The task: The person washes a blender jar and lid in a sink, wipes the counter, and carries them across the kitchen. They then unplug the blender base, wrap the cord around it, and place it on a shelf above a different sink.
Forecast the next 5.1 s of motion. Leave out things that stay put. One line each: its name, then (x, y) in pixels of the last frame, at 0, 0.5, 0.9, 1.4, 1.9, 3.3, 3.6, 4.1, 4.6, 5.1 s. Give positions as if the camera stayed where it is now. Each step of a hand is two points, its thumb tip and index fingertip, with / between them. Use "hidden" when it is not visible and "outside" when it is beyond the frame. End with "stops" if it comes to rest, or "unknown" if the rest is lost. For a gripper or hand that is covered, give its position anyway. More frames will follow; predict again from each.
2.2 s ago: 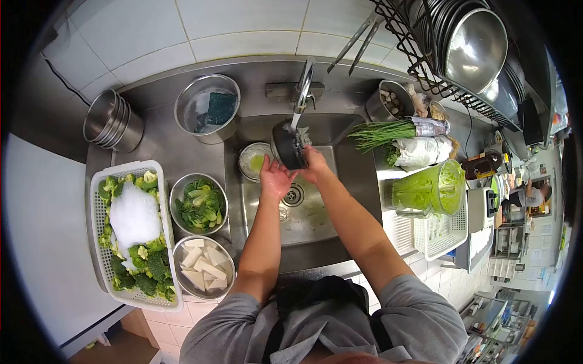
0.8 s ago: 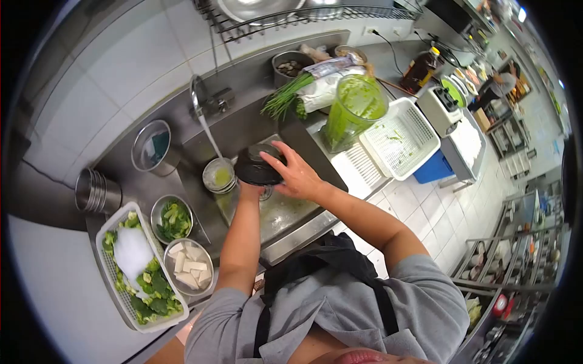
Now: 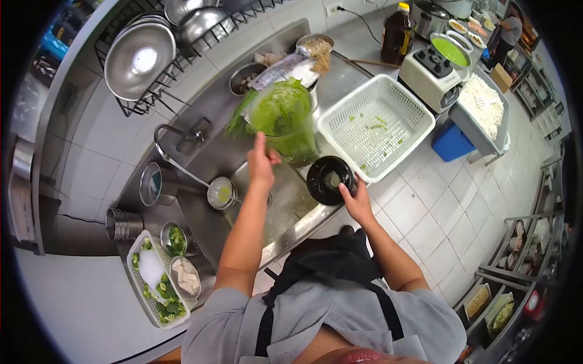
black blender lid: (331, 180) (328, 182) (316, 189) stops
clear blender jar: (284, 123) (232, 198) (214, 196) (206, 197) (203, 196) (210, 179) (204, 177) (200, 179) (195, 187) (195, 188)
left hand: (257, 133)/(269, 155) (203, 207)/(214, 215) (193, 208)/(205, 218) (189, 212)/(202, 222) (186, 211)/(200, 222) (183, 191)/(194, 199) (179, 188)/(189, 197) (179, 189)/(189, 198) (176, 195)/(186, 202) (176, 197)/(185, 206)
right hand: (342, 185)/(357, 172) (329, 205)/(338, 187) (242, 190)/(237, 179) (179, 169)/(180, 170) (178, 175)/(182, 177) (176, 183)/(179, 186) (174, 165)/(175, 169) (182, 173)/(186, 175) (176, 177)/(180, 179) (187, 167)/(189, 164)

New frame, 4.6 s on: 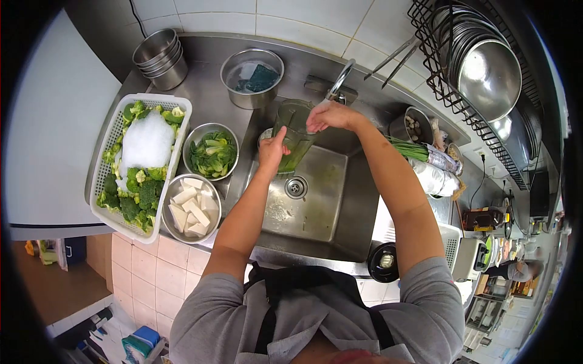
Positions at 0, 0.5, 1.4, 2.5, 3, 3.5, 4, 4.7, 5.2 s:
clear blender jar: (294, 135) (294, 135) (307, 148) (290, 192) (303, 149) (301, 141) (311, 149) (304, 143) (314, 146)
left hand: (284, 128)/(284, 146) (280, 129)/(278, 148) (299, 139)/(295, 155) (315, 177)/(311, 184) (288, 144)/(294, 165) (288, 132)/(284, 154) (291, 133)/(286, 158) (284, 137)/(276, 158) (301, 136)/(293, 159)
right hand: (312, 120)/(309, 125) (320, 119)/(321, 116) (311, 116)/(305, 115) (311, 120)/(311, 123) (313, 114)/(311, 120) (314, 116)/(312, 115) (304, 129)/(300, 131) (314, 137)/(308, 139) (332, 128)/(335, 120)

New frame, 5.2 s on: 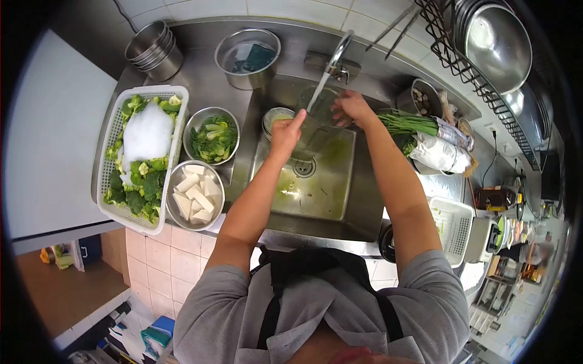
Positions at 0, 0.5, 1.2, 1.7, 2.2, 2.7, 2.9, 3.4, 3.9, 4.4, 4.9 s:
clear blender jar: (316, 122) (309, 120) (308, 121) (296, 147) (307, 144) (298, 121) (291, 120) (296, 123) (294, 123) (310, 125) (312, 124)
left hand: (301, 112)/(295, 137) (293, 117)/(289, 143) (305, 141)/(297, 148) (304, 109)/(309, 111) (315, 103)/(318, 106) (281, 87)/(294, 91) (272, 88)/(287, 90) (281, 89)/(295, 92) (280, 92)/(294, 94) (314, 133)/(309, 149) (299, 120)/(293, 147)
right hand: (335, 102)/(338, 94) (331, 99)/(333, 93) (323, 97)/(325, 84) (318, 96)/(312, 102) (323, 94)/(320, 100) (315, 134)/(318, 140) (311, 130)/(307, 134) (317, 130)/(314, 136) (317, 133)/(314, 137) (316, 93)/(310, 91) (310, 113)/(308, 115)

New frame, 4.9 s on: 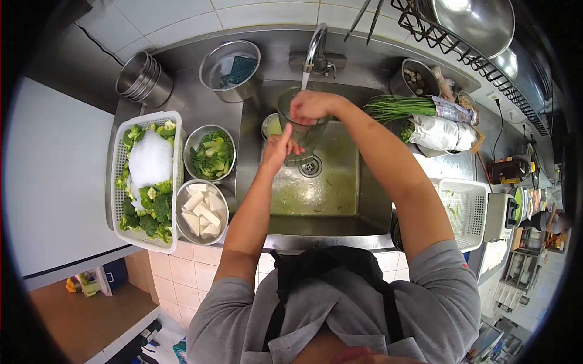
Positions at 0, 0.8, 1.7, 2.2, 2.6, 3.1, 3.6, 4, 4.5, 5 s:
black blender lid: (396, 234) (396, 234) (396, 234) (414, 233) (415, 232) (412, 238) (411, 238) (458, 245) (432, 259) (420, 270)
clear blender jar: (302, 126) (302, 165) (307, 179) (362, 215) (388, 241) (405, 252) (379, 249) (347, 256) (334, 256) (332, 262)
left hand: (287, 125)/(286, 152) (286, 177)/(284, 199) (294, 194)/(289, 212) (354, 202)/(327, 214) (403, 236)/(380, 231) (413, 253)/(401, 246) (384, 240)/(353, 259) (313, 266)/(296, 282) (303, 274)/(290, 285) (302, 287)/(296, 288)
right hand: (298, 116)/(297, 118) (332, 76)/(335, 77) (410, 189)/(408, 179) (422, 252)/(423, 253) (421, 250)/(422, 241) (423, 254)/(421, 243) (413, 259)/(422, 242) (445, 252)/(471, 238) (440, 266)/(449, 242) (441, 269)/(422, 251)

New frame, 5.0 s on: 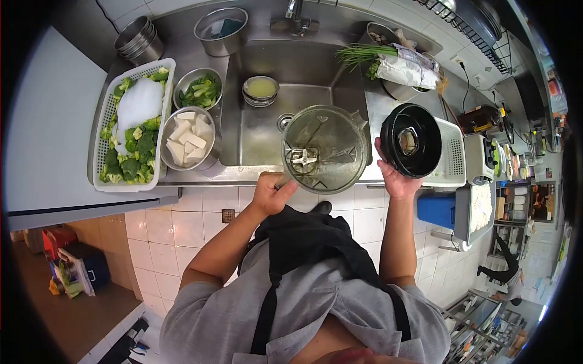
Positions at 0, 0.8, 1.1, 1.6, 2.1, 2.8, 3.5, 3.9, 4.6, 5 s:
black blender lid: (411, 140) (303, 154) (332, 138) (320, 149) (319, 147) (293, 302) outside (183, 360) outside outside
clear blender jar: (322, 150) (294, 160) (304, 152) (299, 160) (310, 165) (287, 319) outside outside outside outside
left hand: (295, 183)/(287, 191) (297, 181)/(290, 192) (298, 180)/(290, 192) (297, 182)/(291, 193) (284, 184)/(294, 195) (259, 334)/(279, 330) outside outside outside outside
right hand: (432, 149)/(406, 125) (321, 181)/(305, 137) (401, 104)/(362, 85) (357, 155)/(362, 114) (368, 143)/(351, 131) (313, 223)/(307, 222) (202, 360)/(207, 358) (164, 351)/(171, 352) outside (115, 315)/(119, 312)

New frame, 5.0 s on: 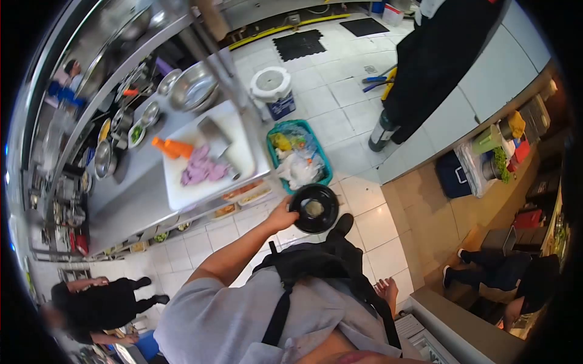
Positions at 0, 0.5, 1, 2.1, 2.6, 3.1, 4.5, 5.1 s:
black blender lid: (313, 208) (310, 114) (302, 69) (290, 15) outside outside outside outside
clear blender jar: (307, 212) (320, 126) (306, 73) (296, 20) (313, 3) outside outside outside
left hand: (295, 215)/(294, 196) (304, 127)/(297, 119) (295, 72)/(287, 72) (289, 16)/(285, 18) outside outside outside outside
right hand: (391, 277)/(385, 279) (396, 152)/(394, 156) (377, 91)/(377, 96) (371, 37)/(372, 42) (376, 29)/(377, 31) (391, 22)/(390, 25) (427, 18)/(425, 19) (466, 25)/(465, 27)

